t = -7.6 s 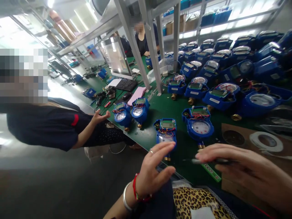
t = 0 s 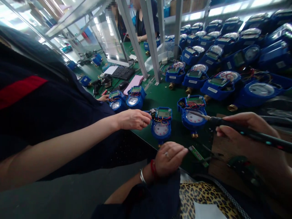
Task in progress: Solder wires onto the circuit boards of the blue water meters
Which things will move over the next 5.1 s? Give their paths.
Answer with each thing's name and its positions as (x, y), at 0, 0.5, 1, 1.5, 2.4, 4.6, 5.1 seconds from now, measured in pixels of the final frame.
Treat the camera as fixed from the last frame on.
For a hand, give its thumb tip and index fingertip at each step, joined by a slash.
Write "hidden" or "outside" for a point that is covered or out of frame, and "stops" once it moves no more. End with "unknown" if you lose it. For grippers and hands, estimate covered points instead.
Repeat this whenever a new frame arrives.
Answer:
blue water meter with open circuit board: (162, 125) (159, 119) (159, 117) (159, 115) (161, 116) hidden hidden
black soldering iron: (246, 132) (203, 101) (194, 97) (194, 96) (193, 77) hidden hidden
left hand: (180, 152)/(184, 147) (145, 115)/(152, 118) (143, 110)/(151, 116) (148, 113)/(154, 114) (145, 111)/(150, 115) unknown
right hand: (218, 128)/(224, 121) (176, 105)/(179, 105) (174, 101)/(177, 102) (172, 102)/(175, 103) (169, 95)/(171, 96) unknown

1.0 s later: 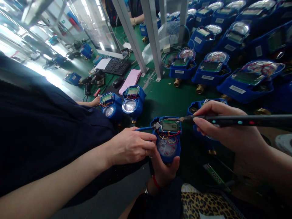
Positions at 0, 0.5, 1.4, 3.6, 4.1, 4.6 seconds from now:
blue water meter with open circuit board: (167, 139) (168, 138) (170, 137) hidden hidden (167, 133)
black soldering iron: (235, 121) (235, 119) (229, 85) hidden hidden hidden
left hand: (144, 129)/(155, 138) (151, 137)/(160, 137) (146, 131)/(154, 135) unknown
right hand: (193, 120)/(196, 119) (188, 120)/(192, 119) (183, 109)/(185, 109) unknown

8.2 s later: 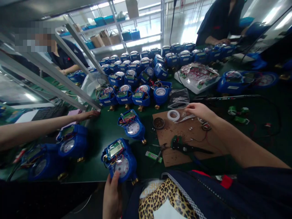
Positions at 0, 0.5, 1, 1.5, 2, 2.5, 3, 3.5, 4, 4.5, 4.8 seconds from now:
blue water meter with open circuit board: (115, 158) (120, 161) (112, 163) stops
bunch of small metal springs: (186, 112) (188, 111) (175, 126) (152, 152) (144, 153) (148, 154) (153, 157) (155, 157) (149, 160) (149, 155) (151, 155)

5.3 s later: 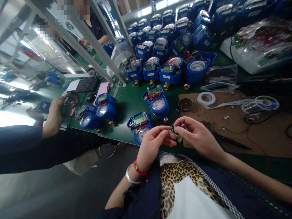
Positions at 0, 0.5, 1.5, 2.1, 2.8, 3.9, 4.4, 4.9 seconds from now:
bunch of small metal springs: (182, 128) (183, 130) (170, 133) (170, 135) (174, 135) (180, 133) (227, 89) hidden
single small metal spring: hidden hidden hidden hidden hidden (160, 130) (144, 132) (128, 134)
left hand: (169, 130)/(172, 129) (173, 132)/(173, 135) (164, 128)/(167, 123) (165, 130)/(167, 131) (169, 134)/(168, 130) (157, 129)/(158, 126) (143, 133)/(141, 129) (128, 134)/(125, 131)
right hand: (175, 128)/(174, 128) (174, 130)/(174, 130) (175, 119)/(163, 123) (170, 126)/(163, 127) (170, 127)/(170, 129) (175, 125)/(173, 127) (224, 87)/(225, 86) (225, 92)/(229, 87)

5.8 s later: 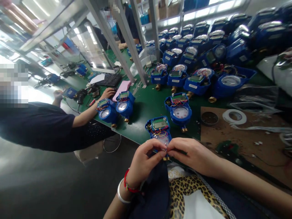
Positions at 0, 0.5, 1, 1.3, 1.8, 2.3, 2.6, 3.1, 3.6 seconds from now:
single small metal spring: (166, 149) (158, 143) (151, 136) (147, 133) (142, 134) (138, 134) (146, 132) stops
right hand: (169, 153)/(168, 155) outside outside (255, 134)/(246, 132) outside outside unknown

